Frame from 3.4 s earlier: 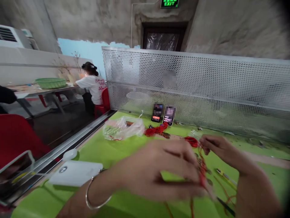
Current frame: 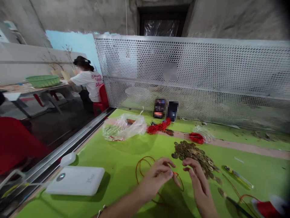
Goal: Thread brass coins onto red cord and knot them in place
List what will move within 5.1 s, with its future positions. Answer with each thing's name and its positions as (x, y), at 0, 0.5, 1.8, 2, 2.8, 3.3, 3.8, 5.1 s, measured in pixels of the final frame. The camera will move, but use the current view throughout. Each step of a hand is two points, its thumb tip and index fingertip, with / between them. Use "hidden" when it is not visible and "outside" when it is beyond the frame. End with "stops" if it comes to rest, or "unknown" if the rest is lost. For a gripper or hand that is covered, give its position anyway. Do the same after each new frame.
length of red cord: (174, 174) (155, 162) (153, 159) (153, 158) (168, 169) (166, 163) (170, 168) (179, 166)
left hand: (177, 171)/(179, 186) (179, 178)/(176, 191) (171, 176)/(167, 186) (171, 175)/(167, 186) (170, 165)/(164, 174) (168, 158)/(163, 166) (173, 162)/(167, 170) (177, 170)/(176, 176)
right hand: (190, 169)/(184, 165) (175, 179)/(173, 183) (173, 178)/(170, 187) (174, 178)/(170, 187) (174, 173)/(172, 178) (167, 176)/(170, 177) (173, 187)/(172, 178) (183, 169)/(176, 160)

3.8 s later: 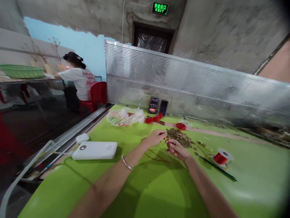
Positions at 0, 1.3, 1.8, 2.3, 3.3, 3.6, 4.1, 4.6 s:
length of red cord: (166, 138) (171, 140) (173, 147) (172, 141) (160, 135) (159, 140) (173, 136) (170, 141)
left hand: (167, 134)/(164, 140) (170, 142)/(169, 147) (172, 143)/(171, 147) (170, 141)/(171, 144) unknown
right hand: (169, 145)/(167, 146) (174, 139)/(168, 138) (172, 148)/(173, 156) (178, 139)/(173, 146) (191, 133)/(188, 138) (181, 144)/(177, 147) (188, 138)/(186, 142) (188, 142)/(188, 145)

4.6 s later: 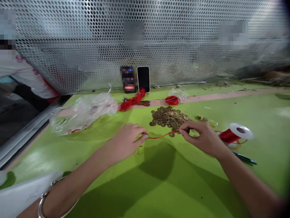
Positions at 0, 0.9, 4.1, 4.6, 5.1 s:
length of red cord: (152, 138) (129, 143) (181, 108) (174, 135) (171, 138)
left hand: (152, 136)/(149, 138) (168, 155)/(166, 163) (111, 107)/(109, 110) (121, 115)/(124, 117) (140, 131)/(143, 133)
right hand: (180, 132)/(180, 137) (171, 153)/(172, 160) unknown

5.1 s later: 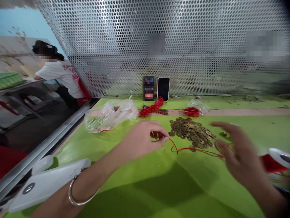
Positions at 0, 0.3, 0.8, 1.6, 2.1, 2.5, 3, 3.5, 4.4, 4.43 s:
length of red cord: (202, 151) (216, 152) (215, 152) (215, 153) (177, 131) (217, 151) (214, 151) (175, 142) (161, 127) (161, 127)
left hand: (167, 139)/(170, 141) (172, 144)/(175, 145) (173, 142)/(171, 143) (171, 137)/(169, 140) (144, 115)/(142, 116) (171, 144)/(169, 136) (172, 150)/(169, 152) (163, 140)/(159, 144) (124, 111)/(121, 113) (123, 111)/(120, 112)
right hand: (202, 140)/(197, 127) (168, 144)/(170, 155) (177, 143)/(177, 152) (177, 143)/(174, 150) (183, 136)/(179, 139) (176, 149)/(173, 153) (175, 150)/(172, 154) (177, 143)/(178, 146) (181, 137)/(181, 140) (181, 137)/(181, 139)

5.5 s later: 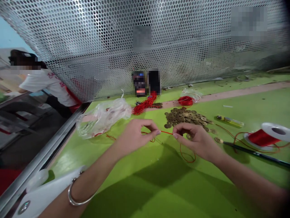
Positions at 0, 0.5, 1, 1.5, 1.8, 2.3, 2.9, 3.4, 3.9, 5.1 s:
length of red cord: (167, 133) (153, 121) (153, 121) (149, 119) (149, 119) (149, 119) (149, 115) (151, 113) (150, 115) (161, 141)
left hand: (162, 132)/(160, 136) (145, 120)/(142, 123) (143, 119)/(139, 122) (137, 115)/(134, 119) (137, 115)/(134, 118) (136, 115)/(133, 118) (135, 114)/(131, 117) (134, 115)/(131, 118) (136, 118)/(132, 122) (175, 140)/(172, 150)
right hand: (173, 135)/(172, 137) (176, 128)/(177, 131) (178, 129)/(179, 131) (179, 127)/(180, 129) (177, 127)/(175, 127) (178, 125)/(173, 127) (183, 119)/(181, 118) (188, 114)/(185, 113) (189, 114)/(188, 113) (176, 140)/(171, 138)

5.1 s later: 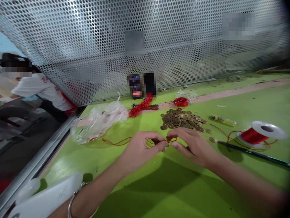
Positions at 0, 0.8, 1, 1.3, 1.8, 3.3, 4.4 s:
length of red cord: (156, 144) (161, 123) (165, 115) (172, 107) (166, 102) (150, 93) (138, 104)
left hand: (169, 142)/(167, 153) (148, 126)/(148, 131) (143, 122)/(142, 127) (133, 117)/(133, 123) (106, 105)/(103, 113) (73, 85)/(66, 87) (81, 96)/(76, 97)
right hand: (171, 142)/(167, 140) (196, 114)/(195, 126) (206, 103)/(205, 114) (223, 97)/(225, 101) (220, 104)/(225, 104) (210, 104)/(214, 108) (201, 101)/(203, 110)

